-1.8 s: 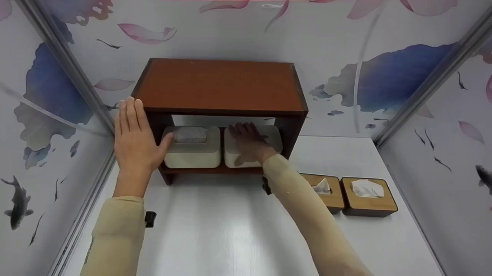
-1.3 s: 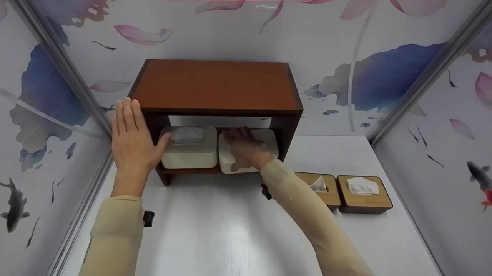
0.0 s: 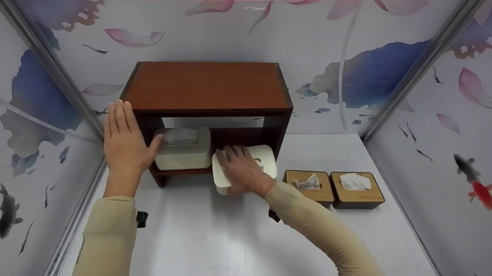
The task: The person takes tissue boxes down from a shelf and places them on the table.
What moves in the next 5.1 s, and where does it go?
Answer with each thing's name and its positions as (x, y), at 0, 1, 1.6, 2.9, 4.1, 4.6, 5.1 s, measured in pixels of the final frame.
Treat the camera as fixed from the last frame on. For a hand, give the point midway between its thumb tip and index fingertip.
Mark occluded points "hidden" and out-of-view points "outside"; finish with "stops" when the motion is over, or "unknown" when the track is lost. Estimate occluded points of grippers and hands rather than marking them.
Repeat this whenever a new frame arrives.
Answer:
cream tissue box: (244, 169) (251, 197) (263, 212) (294, 221) (349, 222) (366, 220) (371, 222)
right hand: (225, 171) (232, 197) (244, 211) (275, 220) (331, 222) (347, 219) (351, 221)

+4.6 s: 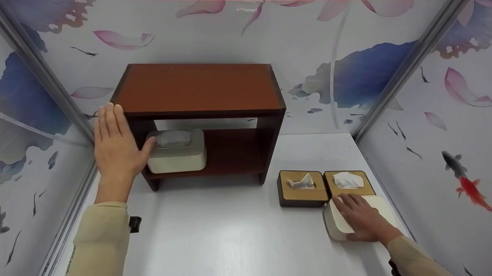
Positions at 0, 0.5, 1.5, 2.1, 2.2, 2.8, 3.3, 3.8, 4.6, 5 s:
right hand: (341, 217) (344, 219) (340, 213) (316, 207) (311, 207) (281, 212) (251, 212) (227, 195) (210, 164) (201, 149)

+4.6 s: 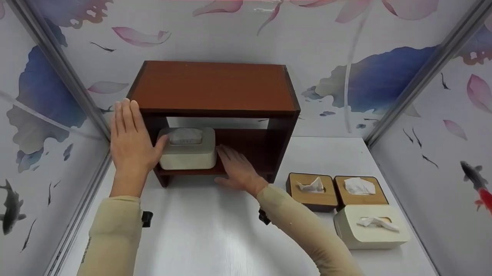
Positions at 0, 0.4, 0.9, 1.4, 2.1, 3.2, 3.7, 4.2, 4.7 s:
cream tissue box: (187, 149) (187, 149) (187, 149) (188, 149) (190, 148) (209, 164) (221, 177) (233, 189) (244, 200)
right hand: (221, 163) (212, 147) (202, 143) unknown

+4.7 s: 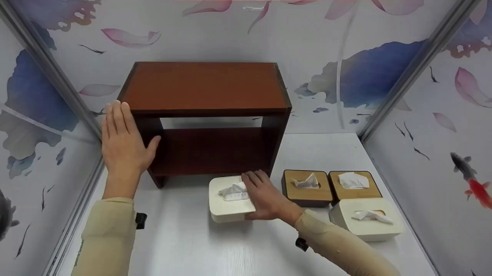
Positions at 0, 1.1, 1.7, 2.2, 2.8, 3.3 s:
cream tissue box: (240, 198) (269, 214) (289, 220) (304, 221) (311, 221) (311, 220)
right hand: (247, 196) (275, 212) (294, 217) (307, 218) (314, 218) (315, 219)

